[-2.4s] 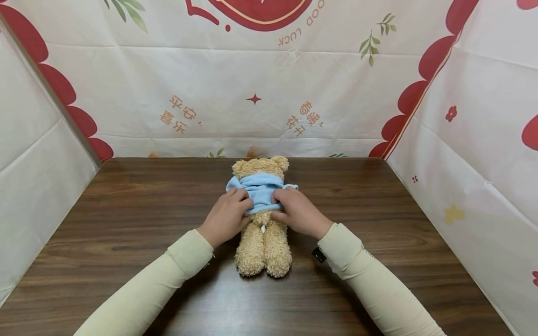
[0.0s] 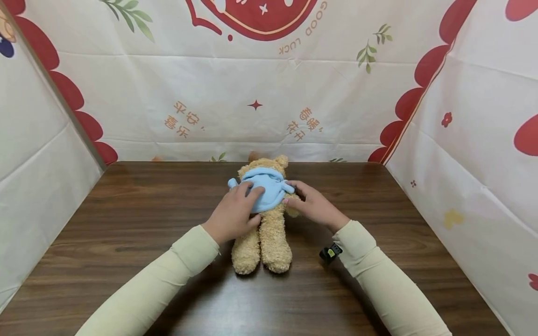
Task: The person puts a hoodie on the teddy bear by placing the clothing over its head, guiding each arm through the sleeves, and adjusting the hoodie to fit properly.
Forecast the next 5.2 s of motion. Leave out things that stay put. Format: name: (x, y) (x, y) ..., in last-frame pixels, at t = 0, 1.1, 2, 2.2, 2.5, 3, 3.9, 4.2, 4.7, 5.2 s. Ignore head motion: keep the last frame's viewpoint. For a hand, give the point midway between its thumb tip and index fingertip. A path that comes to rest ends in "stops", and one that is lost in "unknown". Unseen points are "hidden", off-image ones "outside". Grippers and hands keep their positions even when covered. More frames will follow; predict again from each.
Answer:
light blue toy hoodie: (263, 190) (257, 184) (255, 189) (254, 191) (255, 193) (254, 195) (255, 191) (255, 191) (256, 190) (252, 195)
left hand: (271, 202) (253, 196) (250, 209) (245, 208) (247, 211) (244, 215) (252, 208) stops
right hand: (292, 190) (286, 204) (285, 197) (286, 201) (284, 206) (284, 209) (281, 205) (278, 203) (279, 200) (278, 206)

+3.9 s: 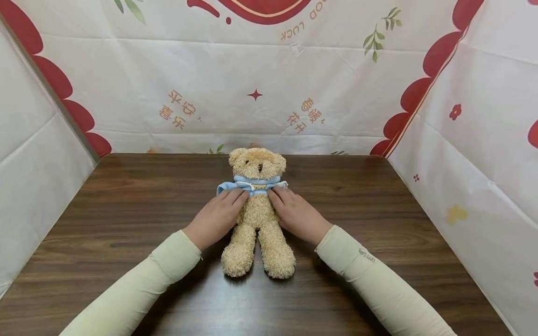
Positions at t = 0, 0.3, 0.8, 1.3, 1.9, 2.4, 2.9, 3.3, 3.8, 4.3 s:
light blue toy hoodie: (255, 186) (255, 185) (255, 184) (252, 189) (258, 201) (258, 205) (259, 201) (260, 199) (258, 200) (256, 199)
left hand: (251, 203) (253, 200) (253, 200) (255, 203) (251, 217) (251, 225) (258, 217) (266, 211) stops
right hand: (282, 200) (278, 197) (279, 195) (278, 201) (285, 216) (287, 221) (284, 219) (288, 202) stops

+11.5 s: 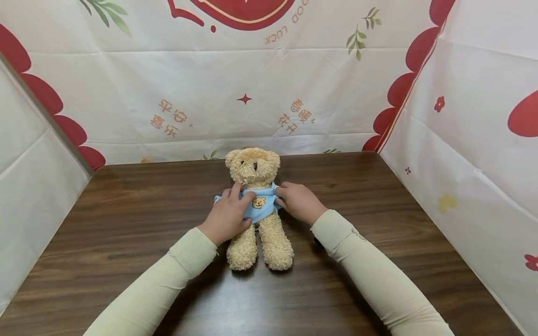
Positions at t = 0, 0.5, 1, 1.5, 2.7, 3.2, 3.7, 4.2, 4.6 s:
right hand: (285, 202) (286, 201) (285, 198) (289, 199) (290, 198) (290, 195) (305, 190) (310, 185) (304, 194)

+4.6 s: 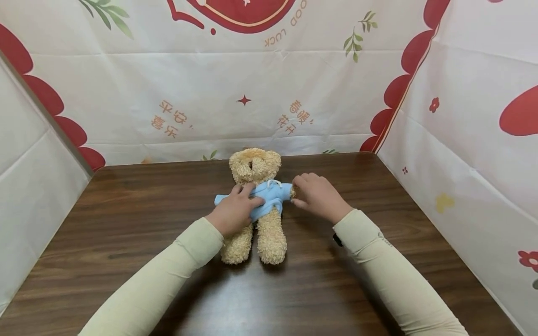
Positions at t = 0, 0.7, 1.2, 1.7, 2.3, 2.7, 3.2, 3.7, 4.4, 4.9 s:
left hand: (267, 212) (269, 209) (272, 206) (270, 197) (256, 179) (240, 193) (247, 216) (244, 213) (249, 211) (247, 210)
right hand: (303, 194) (300, 196) (289, 203) (281, 196) (273, 210) (271, 205) stops

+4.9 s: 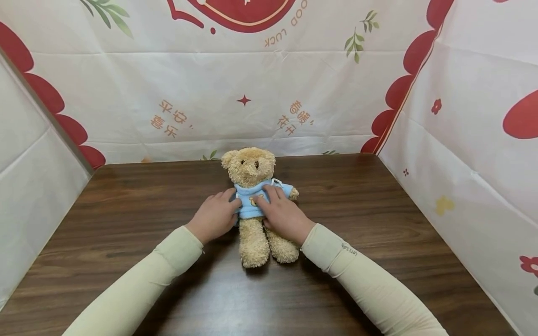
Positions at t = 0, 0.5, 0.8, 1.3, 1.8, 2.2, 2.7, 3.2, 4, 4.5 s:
left hand: (246, 211) (244, 207) (242, 205) (242, 201) (240, 202) (242, 203) (236, 202) (222, 207) (231, 205) (214, 194)

